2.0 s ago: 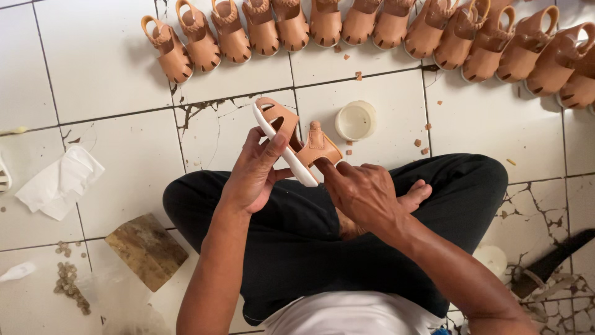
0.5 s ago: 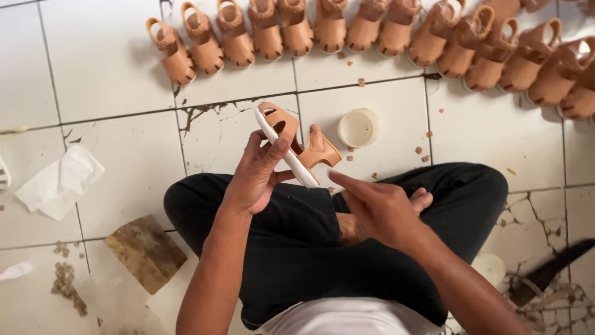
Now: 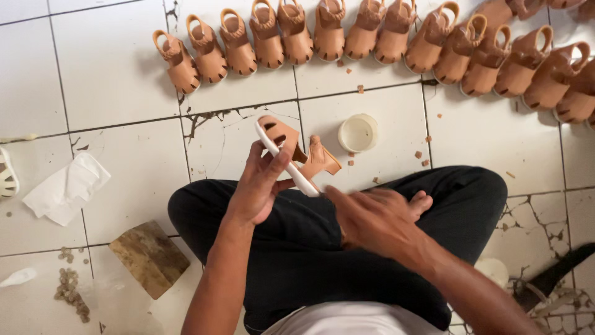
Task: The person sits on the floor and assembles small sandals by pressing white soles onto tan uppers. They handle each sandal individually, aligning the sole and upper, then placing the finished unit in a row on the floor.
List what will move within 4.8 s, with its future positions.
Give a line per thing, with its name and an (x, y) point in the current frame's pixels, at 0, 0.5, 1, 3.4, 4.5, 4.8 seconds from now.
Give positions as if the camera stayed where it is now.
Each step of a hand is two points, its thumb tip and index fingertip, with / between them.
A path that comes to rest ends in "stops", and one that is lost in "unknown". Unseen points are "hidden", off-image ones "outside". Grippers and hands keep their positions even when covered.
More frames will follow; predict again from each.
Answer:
tan sandal with white sole: (294, 155) (307, 196) (299, 152) (153, 77) stops
left hand: (283, 155)/(280, 140) (310, 177)/(315, 163) (285, 160)/(287, 133) (215, 115)/(179, 84) (332, 124)/(314, 86) (335, 120)/(315, 84)
right hand: (338, 205)/(325, 184) (324, 199)/(316, 147) (312, 154)/(303, 121) (346, 157)/(355, 134) (503, 14)/outside outside

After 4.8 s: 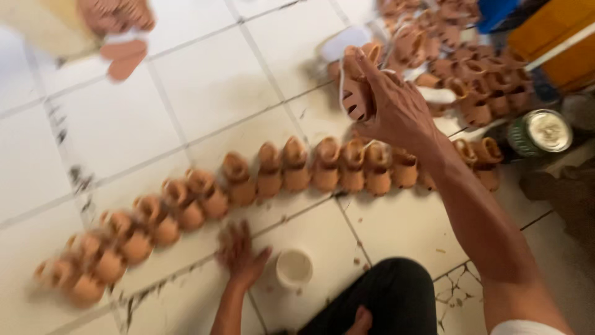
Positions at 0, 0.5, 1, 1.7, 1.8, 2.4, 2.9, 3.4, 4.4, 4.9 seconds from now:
tan sandal with white sole: (357, 86) (209, 297) (214, 321) outside (272, 334) outside outside outside outside outside
tan sandal with white sole: (383, 84) (204, 278) (193, 312) stops
left hand: (272, 245)/(243, 218) (174, 305)/(198, 284) (185, 329)/(228, 310) outside outside outside outside outside outside outside
right hand: (358, 131)/(359, 57) (233, 317)/(209, 267) (233, 328)/(217, 298) (271, 284)/(259, 248) (287, 267)/(282, 240) (300, 282)/(306, 271) outside outside outside outside/(294, 304)

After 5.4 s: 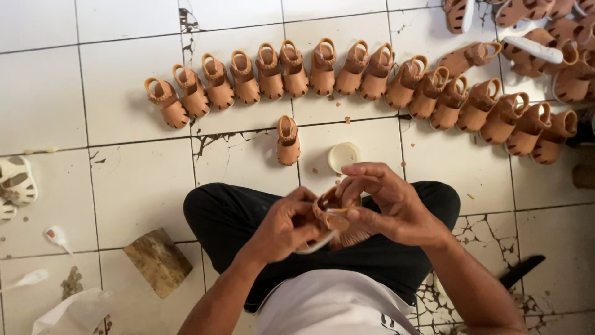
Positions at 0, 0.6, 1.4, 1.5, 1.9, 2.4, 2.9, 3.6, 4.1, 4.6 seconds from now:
tan sandal with white sole: (325, 219) (319, 177) (280, 162) (279, 160) (291, 161) (299, 172) (289, 167) (283, 160) (297, 167) (295, 167)
left hand: (325, 233)/(323, 216) (282, 157)/(290, 148) (245, 146)/(263, 133) (243, 142)/(264, 129) (256, 141)/(275, 124) (272, 154)/(284, 135) (260, 150)/(274, 131) (251, 144)/(268, 129) (271, 152)/(282, 135) (268, 152)/(283, 139)
right hand: (351, 214)/(345, 168) (350, 183)/(373, 132) (332, 175)/(345, 161) (334, 176)/(348, 167) (351, 205)/(344, 184) (337, 207)/(327, 194) (348, 213)/(339, 190) (342, 182)/(352, 174) (335, 200)/(326, 190) (344, 199)/(331, 183)

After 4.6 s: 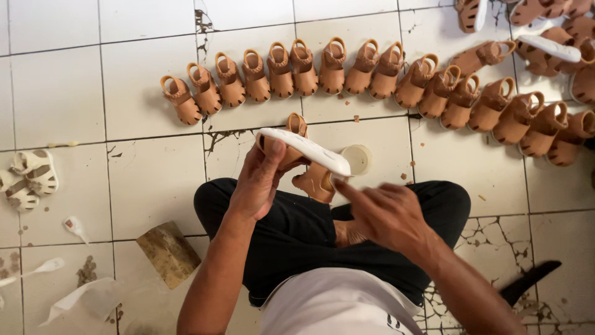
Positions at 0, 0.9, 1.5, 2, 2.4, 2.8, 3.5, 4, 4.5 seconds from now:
tan sandal with white sole: (304, 162) (341, 168) (199, 140) (154, 122) (160, 115) stops
tan sandal with white sole: (296, 124) (296, 124) (296, 124) (296, 124) (296, 124) (298, 142) (334, 173) (321, 180) (318, 178)
left hand: (277, 145)/(292, 134) (342, 222)/(339, 190) (217, 155)/(176, 141) (174, 124)/(121, 122) (177, 120)/(122, 118) (301, 165)/(275, 130) (337, 202)/(329, 168) (329, 206)/(324, 172) (316, 201)/(317, 165)
right hand: (352, 195)/(339, 178) (345, 147)/(357, 114) (362, 149)/(378, 116) (351, 167)/(373, 132) (303, 149)/(309, 111) (301, 142)/(304, 97) (362, 165)/(377, 125) (345, 174)/(355, 151) (363, 175)/(362, 170)

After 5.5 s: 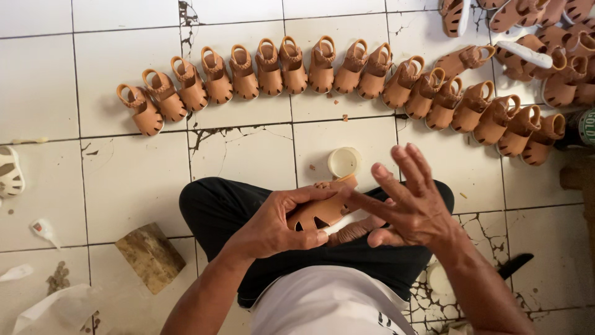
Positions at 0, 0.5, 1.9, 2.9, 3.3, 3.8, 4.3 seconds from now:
tan sandal with white sole: (324, 208) (326, 211) (319, 181) (275, 149) (274, 150) (288, 148) (299, 155)
left hand: (321, 237)/(338, 195) (323, 242)/(343, 201) (284, 165)/(304, 160) (249, 132)/(263, 117) (245, 131)/(260, 116) (256, 128)/(275, 120) (273, 138)/(290, 133)
right hand: (368, 242)/(346, 198) (370, 240)/(347, 197) (360, 177)/(368, 135) (324, 166)/(338, 139) (325, 167)/(336, 154) (347, 185)/(342, 171) (332, 192)/(321, 178)

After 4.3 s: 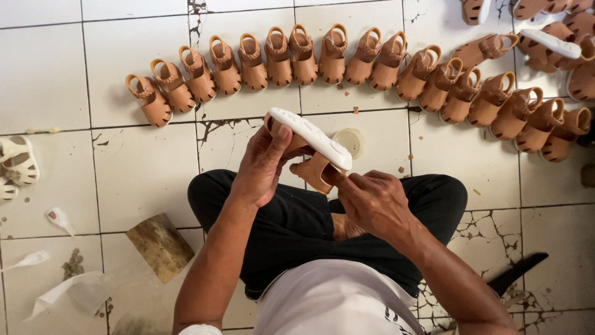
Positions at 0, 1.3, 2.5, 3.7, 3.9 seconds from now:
tan sandal with white sole: (309, 149) (313, 153) (248, 156) hidden hidden
left hand: (283, 131)/(301, 126) (286, 135)/(303, 134) (252, 182)/(244, 154) unknown
right hand: (343, 187)/(332, 173) (339, 193)/(345, 166) (344, 127)/(367, 77) (327, 170)/(336, 135) (374, 155)/(398, 126)

